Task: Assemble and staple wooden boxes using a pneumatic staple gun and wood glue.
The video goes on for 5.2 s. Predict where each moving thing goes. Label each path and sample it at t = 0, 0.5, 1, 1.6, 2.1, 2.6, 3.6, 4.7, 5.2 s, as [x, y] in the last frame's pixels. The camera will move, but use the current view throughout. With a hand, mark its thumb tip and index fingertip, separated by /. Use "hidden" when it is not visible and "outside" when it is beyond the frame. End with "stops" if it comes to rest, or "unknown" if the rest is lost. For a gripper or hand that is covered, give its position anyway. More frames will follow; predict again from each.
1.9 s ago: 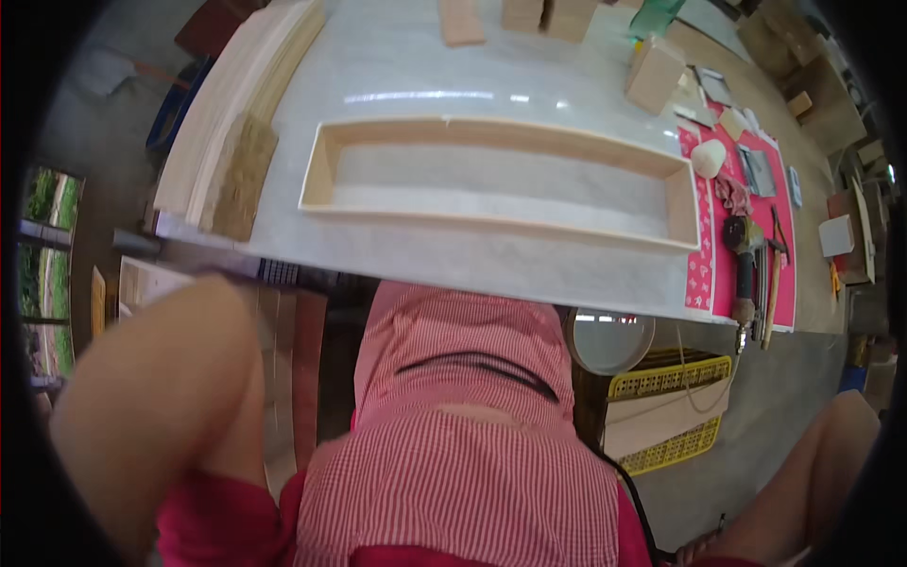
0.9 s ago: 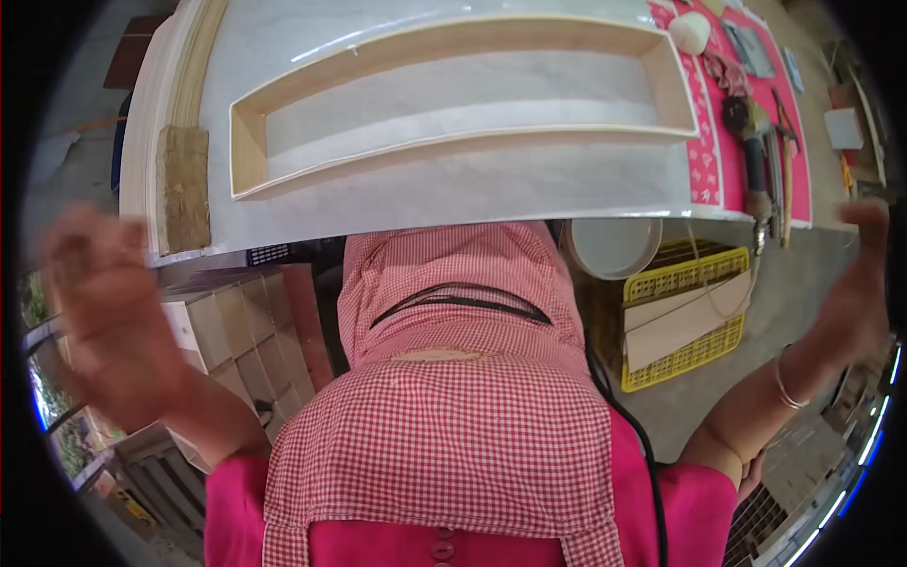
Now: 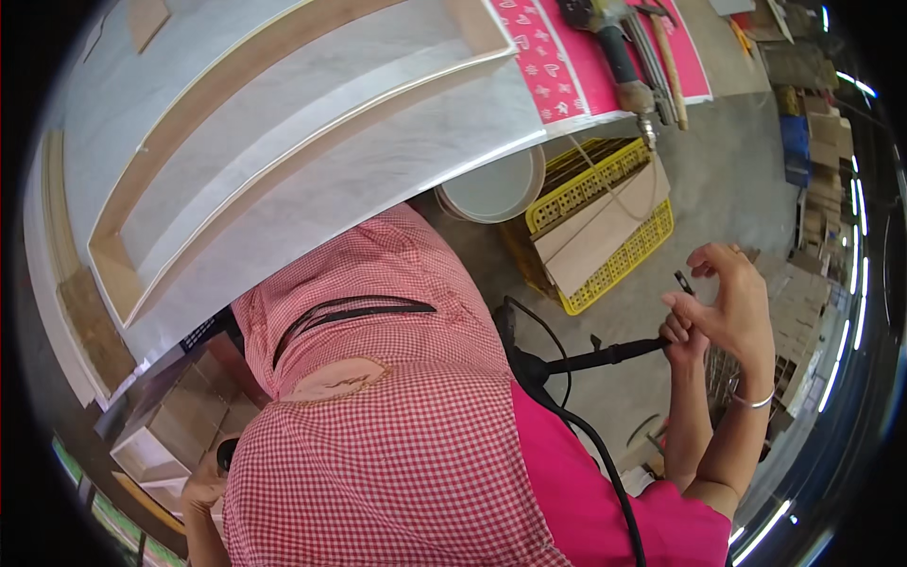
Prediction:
left hand: [246, 471]/[246, 441] [200, 417]/[218, 434] [201, 321]/[238, 377] [123, 321]/[152, 346] [142, 271]/[189, 284] [153, 283]/[216, 301] [284, 389]/[305, 376] [310, 379]/[308, 368] [306, 367]/[297, 371]
right hand: [671, 296]/[690, 275] [667, 282]/[669, 292] [481, 221]/[488, 262] [351, 301]/[359, 299] [299, 354]/[291, 336] [306, 350]/[327, 349] [304, 336]/[293, 327] [314, 351]/[305, 343] [315, 347]/[310, 329]

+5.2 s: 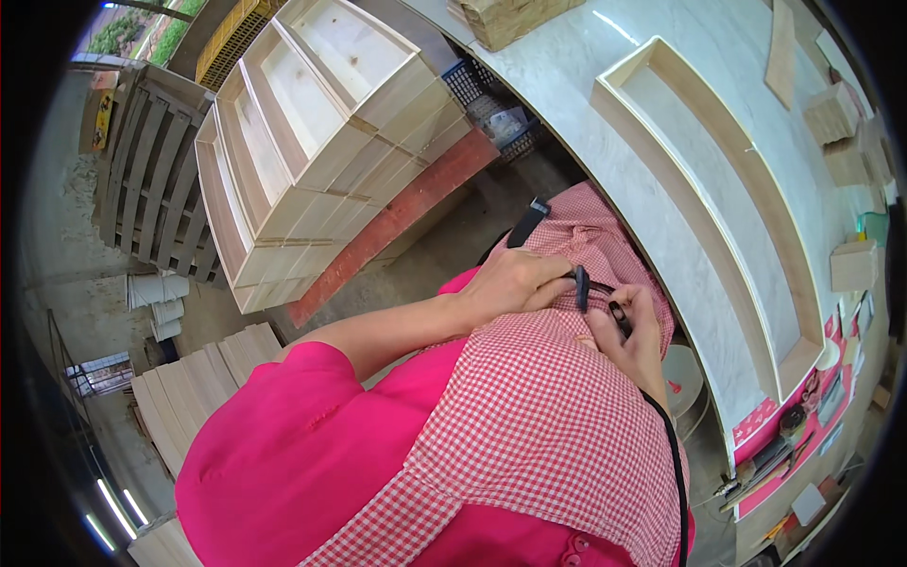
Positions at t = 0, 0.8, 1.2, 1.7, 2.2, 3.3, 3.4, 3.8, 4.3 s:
left hand: [568, 299]/[559, 288] [577, 291]/[557, 282] [565, 296]/[564, 286] [563, 301]/[584, 287] unknown
right hand: [599, 313]/[610, 304] [590, 306]/[608, 289] [581, 310]/[600, 290] [585, 318]/[605, 298] [604, 398]/[606, 398] [540, 461]/[545, 449] [544, 462]/[549, 449] [611, 453]/[613, 437] [666, 409]/[669, 386]

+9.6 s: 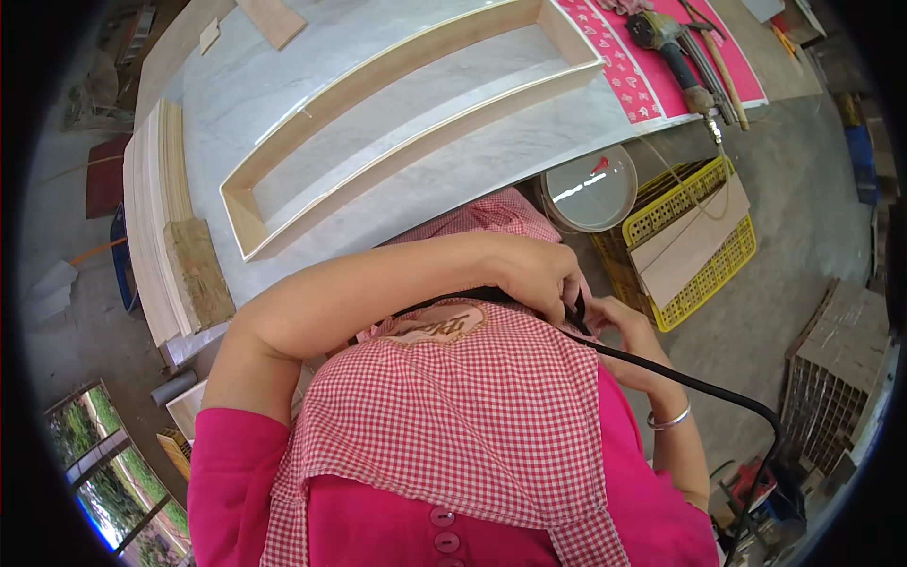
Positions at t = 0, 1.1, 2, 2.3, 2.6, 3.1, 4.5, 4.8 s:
left hand: [558, 325]/[557, 307] [584, 283]/[593, 281] [581, 295]/[577, 290] [584, 313]/[581, 307] [579, 308]/[576, 300] [587, 292]/[583, 285] unknown
right hand: [579, 334]/[583, 311] [598, 315]/[602, 297] [685, 315]/[681, 330] [673, 374]/[657, 391] [678, 295]/[679, 278] [732, 375]/[739, 381] unknown

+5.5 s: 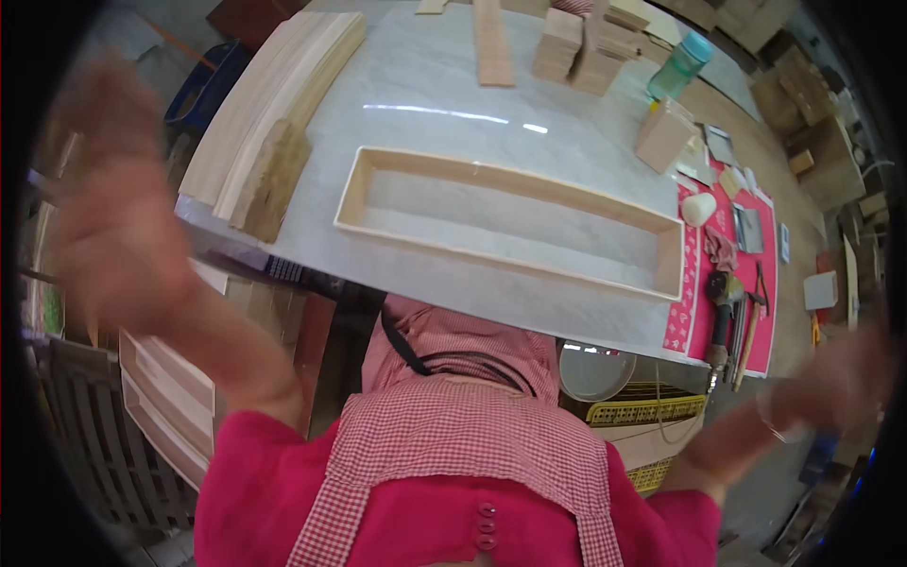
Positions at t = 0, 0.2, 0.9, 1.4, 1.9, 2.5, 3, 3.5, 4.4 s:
thin plywood panel: [649, 445] [649, 445] [649, 445] [649, 445] [649, 445] [644, 454] [651, 473] [802, 361] [514, 190]
left hand: [121, 189]/[138, 116] [293, 236]/[289, 213] [321, 229]/[319, 208] [310, 217]/[308, 201] [302, 204]/[300, 190] [308, 209]/[303, 191] [317, 206]/[314, 190] [325, 225]/[321, 204] [363, 206]/[355, 191]
right hand: [842, 298]/[853, 275] [704, 322]/[712, 303] [708, 287]/[714, 282] [720, 248]/[723, 252] [667, 446]/[669, 460] [576, 465]/[575, 479] [598, 493]/[588, 498] [743, 444]/[728, 455] [678, 199]/[697, 219]

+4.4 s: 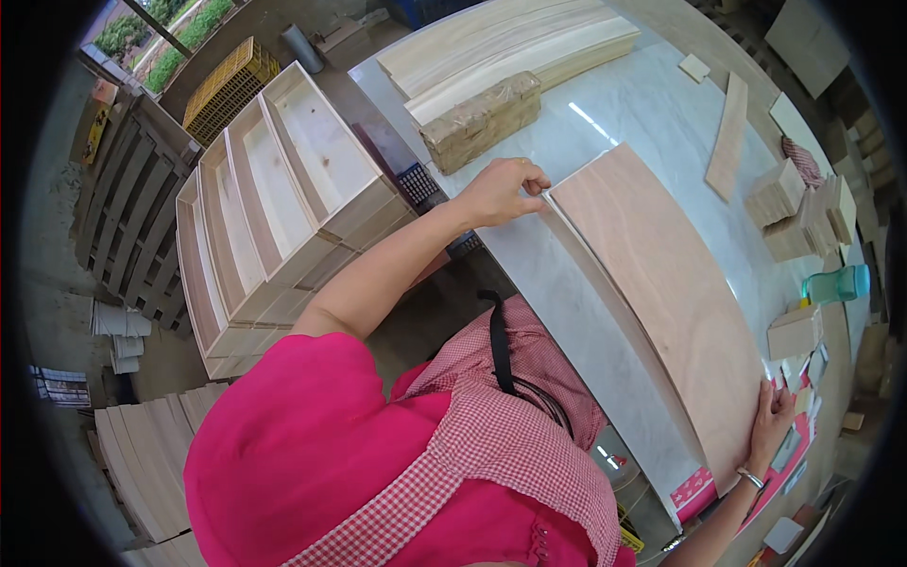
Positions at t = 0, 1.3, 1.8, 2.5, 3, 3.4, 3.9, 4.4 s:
thin plywood panel: [683, 298] [681, 323] [708, 337] [705, 341] [705, 357] [740, 382] [732, 367] [715, 355]
left hand: [544, 209]/[543, 188] [519, 193]/[521, 180] [514, 188]/[516, 178] [516, 190]/[518, 178] [501, 192]/[500, 173] [676, 423]/[724, 384] [685, 442]/[727, 408] [687, 447]/[725, 413]
right hand: [770, 383]/[769, 408] [737, 364]/[749, 387] [712, 476]/[717, 475] [699, 475]/[703, 475] [695, 469]/[700, 470] [692, 468]/[696, 470] [697, 473]/[701, 472] [709, 504]/[732, 504]

